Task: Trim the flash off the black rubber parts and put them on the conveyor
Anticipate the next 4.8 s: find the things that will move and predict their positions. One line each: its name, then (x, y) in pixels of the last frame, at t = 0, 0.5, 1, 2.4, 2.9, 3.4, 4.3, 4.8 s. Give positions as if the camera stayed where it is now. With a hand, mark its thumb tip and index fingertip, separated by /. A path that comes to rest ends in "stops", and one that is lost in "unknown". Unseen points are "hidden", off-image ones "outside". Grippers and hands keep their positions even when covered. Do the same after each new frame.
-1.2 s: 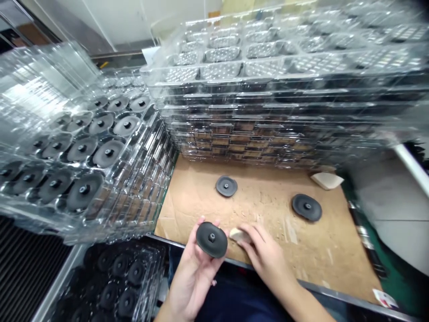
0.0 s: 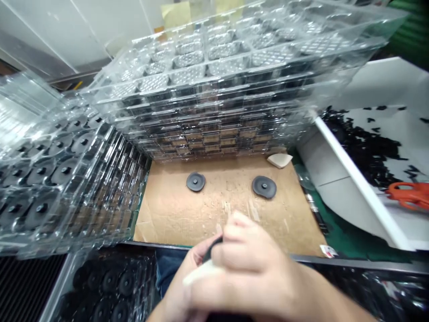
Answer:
black oval rubber part: (208, 238) (217, 248) (206, 233) (208, 252) (224, 280) (237, 314) hidden hidden
cream triangular sponge: (200, 273) (241, 208) (240, 222) (219, 283) (234, 261) (207, 265) (237, 269) (224, 263)
right hand: (219, 283)/(197, 291) (243, 204)/(234, 198) (238, 233)/(234, 216) (214, 274)/(193, 276) (251, 282)/(226, 260) (230, 277)/(205, 275) (252, 268)/(232, 255) (224, 281)/(201, 282)

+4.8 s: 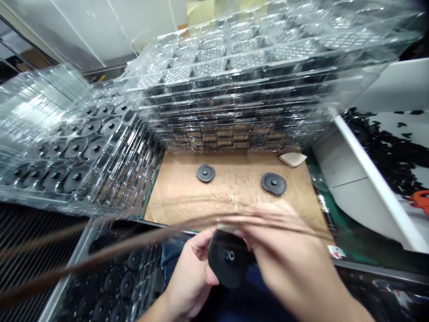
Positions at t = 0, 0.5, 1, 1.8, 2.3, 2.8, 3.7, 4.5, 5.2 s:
black oval rubber part: hidden (224, 255) (213, 232) (221, 249) (215, 241) (211, 254) (218, 227) (217, 229) (216, 232)
cream triangular sponge: (231, 228) (210, 230) (252, 216) (222, 227) (253, 234) (198, 220) (205, 235) (221, 227) (211, 229)
right hand: (231, 241)/(210, 242) (230, 229)/(212, 231) (245, 224)/(234, 207) (233, 227)/(214, 231) (251, 231)/(240, 228) (222, 237)/(202, 227) (229, 250)/(210, 229) (232, 224)/(212, 224) (247, 245)/(219, 236)

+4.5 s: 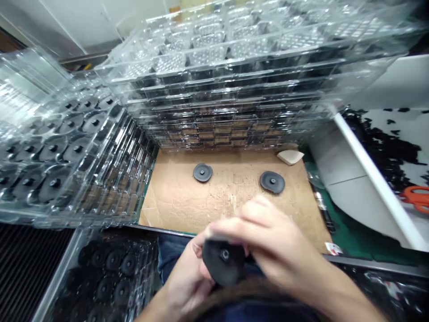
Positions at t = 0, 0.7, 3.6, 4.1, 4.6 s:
black oval rubber part: (219, 238) (218, 242) (217, 232) (188, 233) (153, 240)
cream triangular sponge: (225, 237) (214, 240) (259, 263) (239, 230) (232, 212)
right hand: (238, 235)/(215, 236) (257, 262)/(225, 251) (266, 255)/(251, 240) (234, 228)/(224, 220) (227, 216)/(237, 193)

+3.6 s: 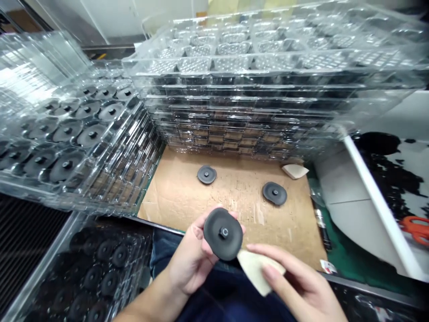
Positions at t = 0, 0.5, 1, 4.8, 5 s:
black oval rubber part: (223, 233) (193, 230) (160, 233) hidden hidden
cream triangular sponge: (259, 270) (241, 235) (232, 217) stops
black oval rubber part: hidden hidden hidden (356, 215) (265, 297)
left hand: (217, 249)/(221, 209) (187, 242)/(197, 208) (144, 243)/(167, 202) unknown
right hand: (268, 263)/(255, 246) (237, 233)/(227, 224) (230, 220)/(241, 199) (384, 233)/(334, 149) outside/(261, 265)

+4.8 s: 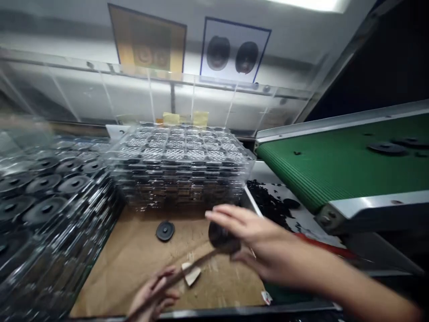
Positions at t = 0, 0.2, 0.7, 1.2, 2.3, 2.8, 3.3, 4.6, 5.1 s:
cream triangular sponge: (191, 273) (191, 273) (191, 273) (184, 276) (187, 243) (188, 227) (202, 245) (199, 293) (183, 279)
black oval rubber part: (224, 236) (196, 315) outside (144, 296) (183, 259) (181, 253) (176, 252) (171, 281) (175, 301)
right hand: (237, 243)/(210, 206) outside/(186, 280) (206, 315)/(193, 315) (184, 278)/(181, 270) (189, 248)/(180, 243) (191, 229)/(183, 227) (199, 248)/(194, 237) (199, 289)/(192, 280) (181, 269)/(169, 278)

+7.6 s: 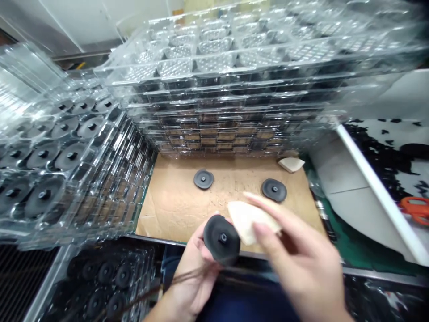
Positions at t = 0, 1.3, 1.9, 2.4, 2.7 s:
cream triangular sponge: (251, 220) (237, 212) stops
black oval rubber part: (222, 240) (212, 261) (193, 311) outside outside
left hand: (214, 246)/(222, 220) (183, 249)/(217, 229) outside/(150, 287) outside/(168, 262) outside/(173, 251)
right hand: (250, 227)/(240, 204) (240, 241)/(230, 232) (241, 282)/(232, 263) outside outside

